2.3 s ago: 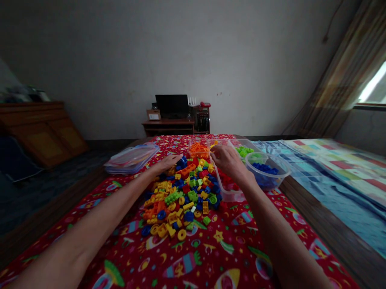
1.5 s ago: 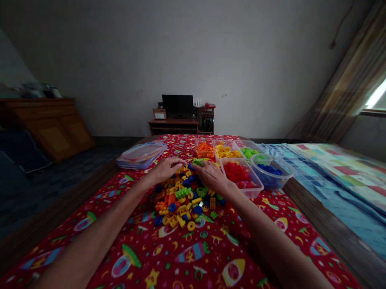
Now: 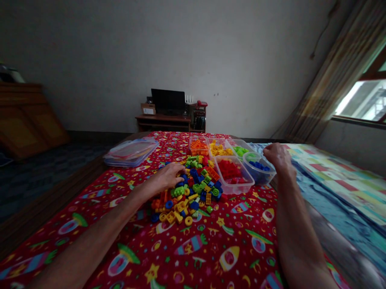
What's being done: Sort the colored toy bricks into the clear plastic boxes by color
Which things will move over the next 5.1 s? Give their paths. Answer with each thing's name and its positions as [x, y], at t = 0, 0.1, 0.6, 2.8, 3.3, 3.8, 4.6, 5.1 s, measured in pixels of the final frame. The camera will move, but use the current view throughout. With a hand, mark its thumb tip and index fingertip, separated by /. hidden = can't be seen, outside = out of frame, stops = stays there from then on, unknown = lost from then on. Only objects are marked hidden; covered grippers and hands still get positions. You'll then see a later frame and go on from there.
right hand: [267, 152]/[263, 154] [264, 145]/[260, 147] [194, 178]/[187, 176] unknown

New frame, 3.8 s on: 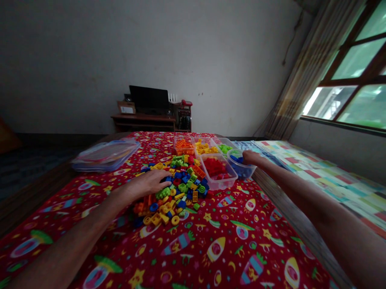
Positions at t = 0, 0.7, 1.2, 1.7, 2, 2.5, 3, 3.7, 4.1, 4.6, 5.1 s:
small yellow toy brick: hidden hidden hidden hidden hidden [191, 172] [182, 174] hidden hidden hidden hidden
left hand: [170, 182]/[171, 177] [170, 182]/[172, 178] [169, 183]/[172, 178] [170, 182]/[172, 179] [172, 174]/[174, 170] [185, 170]/[185, 167] [174, 162]/[174, 154] [175, 161]/[174, 153] [179, 160]/[179, 156] [186, 173]/[190, 174] [187, 175]/[190, 177]

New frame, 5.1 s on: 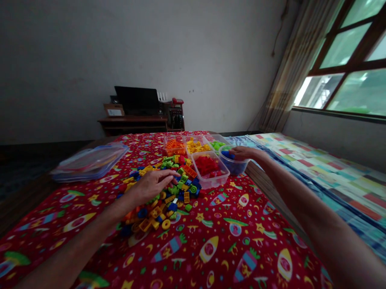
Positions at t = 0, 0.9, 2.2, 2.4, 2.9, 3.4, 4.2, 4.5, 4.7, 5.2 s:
blue toy brick: hidden hidden [154, 175] [157, 175] [228, 137] hidden hidden hidden hidden hidden
blue toy brick: hidden hidden hidden hidden hidden hidden [155, 179] [160, 178] [161, 171] [231, 148]

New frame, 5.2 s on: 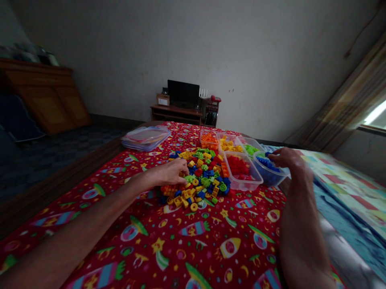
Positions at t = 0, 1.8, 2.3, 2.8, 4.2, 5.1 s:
left hand: [186, 182]/[185, 179] [187, 161]/[192, 163] [186, 162]/[191, 164] [190, 164]/[194, 161] [174, 175]/[176, 171] [188, 175]/[189, 166]
right hand: [268, 154]/[269, 156] [251, 134]/[251, 132] [220, 139]/[216, 140] [205, 164]/[199, 166] [197, 163]/[196, 161] [190, 170]/[187, 165]

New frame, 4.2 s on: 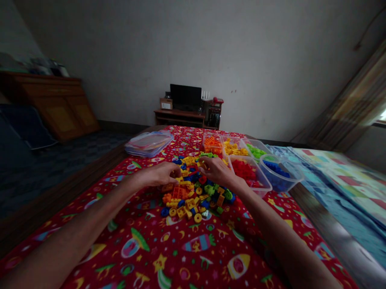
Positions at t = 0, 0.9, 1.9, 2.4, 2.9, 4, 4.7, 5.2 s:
yellow toy brick: hidden [193, 173] [190, 178] [226, 142] hidden hidden hidden hidden
left hand: [177, 182]/[179, 177] [191, 183]/[193, 172] [178, 184]/[185, 183] [182, 181]/[189, 179] [184, 176]/[190, 175] [184, 180]/[189, 178] [191, 174]/[194, 166] [195, 170]/[191, 154]
right hand: [201, 169]/[199, 167] [194, 177]/[190, 171] [194, 181]/[189, 179] [225, 141]/[224, 139] [217, 156]/[215, 158] [197, 178]/[191, 177] [199, 171]/[194, 171] [197, 177]/[192, 174]

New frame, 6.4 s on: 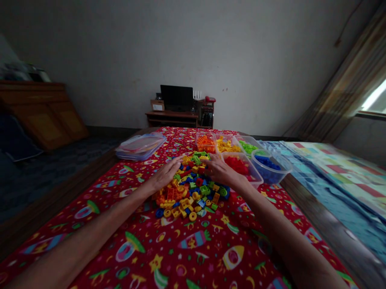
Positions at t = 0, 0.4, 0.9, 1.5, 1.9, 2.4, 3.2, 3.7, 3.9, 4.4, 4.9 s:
long green toy brick: [197, 160] [197, 160] [196, 158] [239, 133] hidden hidden hidden hidden hidden hidden hidden
small green toy brick: hidden hidden hidden hidden hidden hidden [175, 170] [168, 167] [166, 166] [171, 167] [176, 173]
left hand: [181, 163]/[184, 157] [172, 160]/[175, 155] [180, 169]/[180, 167] [181, 176]/[180, 166] [178, 169]/[178, 165] [173, 166]/[174, 168] [174, 173]/[173, 170] [171, 168]/[173, 169] [169, 168]/[174, 166] [174, 169]/[177, 166] [182, 177]/[185, 173]
right hand: [205, 170]/[200, 165] [202, 161]/[201, 161] [196, 162]/[194, 159] [238, 135]/[239, 136] [225, 141]/[224, 139] [193, 174]/[192, 177] unknown

